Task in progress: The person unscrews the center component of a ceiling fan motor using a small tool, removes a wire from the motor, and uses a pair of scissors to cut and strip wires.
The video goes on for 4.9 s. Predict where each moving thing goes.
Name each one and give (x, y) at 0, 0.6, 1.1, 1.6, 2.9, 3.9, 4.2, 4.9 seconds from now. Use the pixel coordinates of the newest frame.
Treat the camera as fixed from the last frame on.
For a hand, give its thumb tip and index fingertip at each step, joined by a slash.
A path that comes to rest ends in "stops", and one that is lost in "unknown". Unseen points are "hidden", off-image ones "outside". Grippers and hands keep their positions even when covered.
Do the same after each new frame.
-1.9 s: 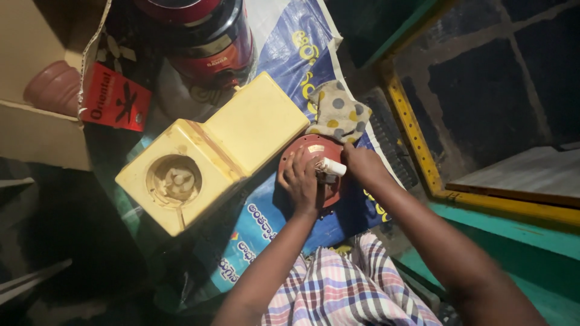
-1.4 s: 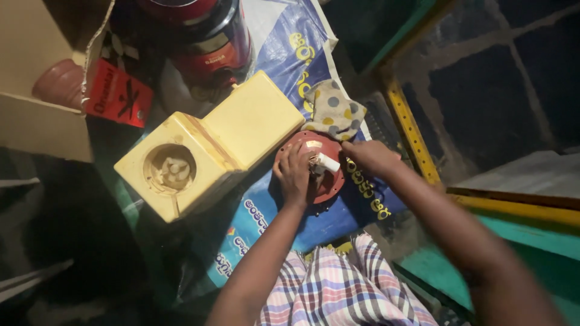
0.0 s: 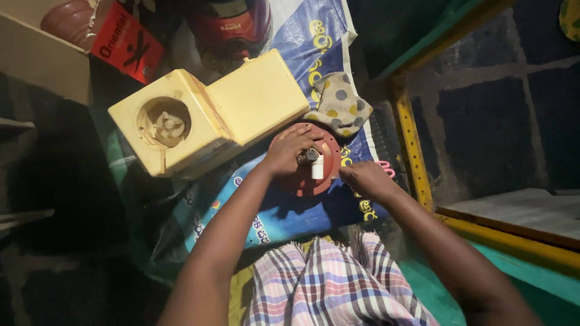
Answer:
pink-handled scissors: (367, 171) (364, 169) (348, 168) hidden hidden (341, 205) (341, 197) hidden
right hand: (347, 179)/(348, 178) (357, 186)/(341, 177) (341, 188)/(328, 185) (350, 194)/(348, 187) (318, 205)/(319, 198) (322, 210)/(316, 196) (327, 208)/(314, 199) (318, 205)/(318, 196)

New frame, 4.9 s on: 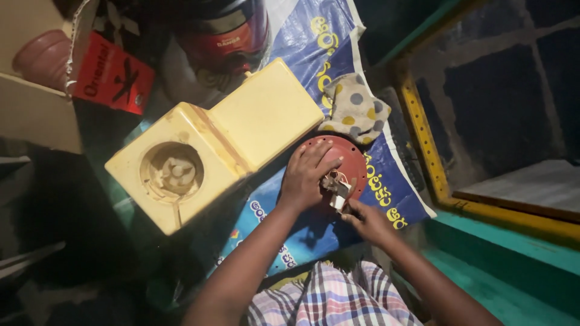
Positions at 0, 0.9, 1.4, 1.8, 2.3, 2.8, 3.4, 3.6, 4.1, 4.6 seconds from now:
round reddish-brown ceiling fan motor: (329, 173) (328, 177) (329, 176) (331, 174) (330, 173) (330, 173) (331, 174) (332, 174) (323, 172) (288, 197)
pink-handled scissors: hidden (364, 232) (367, 218) (363, 222) (358, 228) (364, 219) (371, 209) (368, 206) hidden hidden
left hand: (336, 176)/(340, 160) (331, 177)/(343, 165) (331, 180)/(346, 166) (331, 173)/(346, 162) (329, 170)/(342, 157) (330, 172)/(343, 158) (334, 174)/(347, 162) (334, 173)/(346, 161) (327, 174)/(330, 154) (294, 208)/(289, 185)
right hand: (344, 218)/(343, 207) (342, 230)/(341, 220) (350, 231)/(334, 221) (350, 228)/(351, 217) (351, 230)/(351, 219) (346, 222)/(351, 217) (354, 220)/(338, 211) (354, 219)/(338, 210) (393, 217)/(395, 212) (376, 183)/(381, 180)

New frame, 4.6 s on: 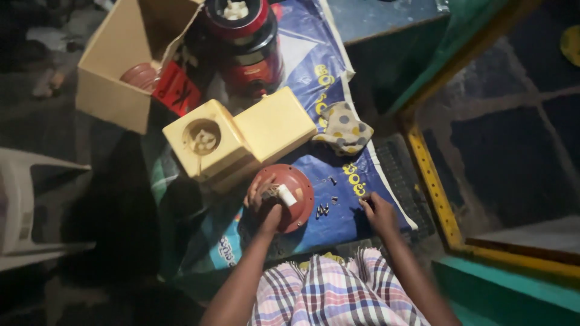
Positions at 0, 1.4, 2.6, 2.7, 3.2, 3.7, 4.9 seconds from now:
round reddish-brown ceiling fan motor: (282, 197) (282, 191) (292, 189) (294, 189) (308, 183) (302, 184) (307, 191)
left hand: (286, 208)/(284, 188) (257, 196)/(263, 189) (274, 198)/(272, 176) (276, 197)/(273, 173) (305, 208)/(296, 158) (310, 199)/(289, 154) (309, 204)/(296, 170)
right hand: (361, 201)/(366, 199) (288, 192)/(290, 178) (328, 173)/(321, 175) (333, 173)/(327, 175) (337, 168)/(334, 184) (312, 184)/(316, 176) (314, 185)/(319, 178)

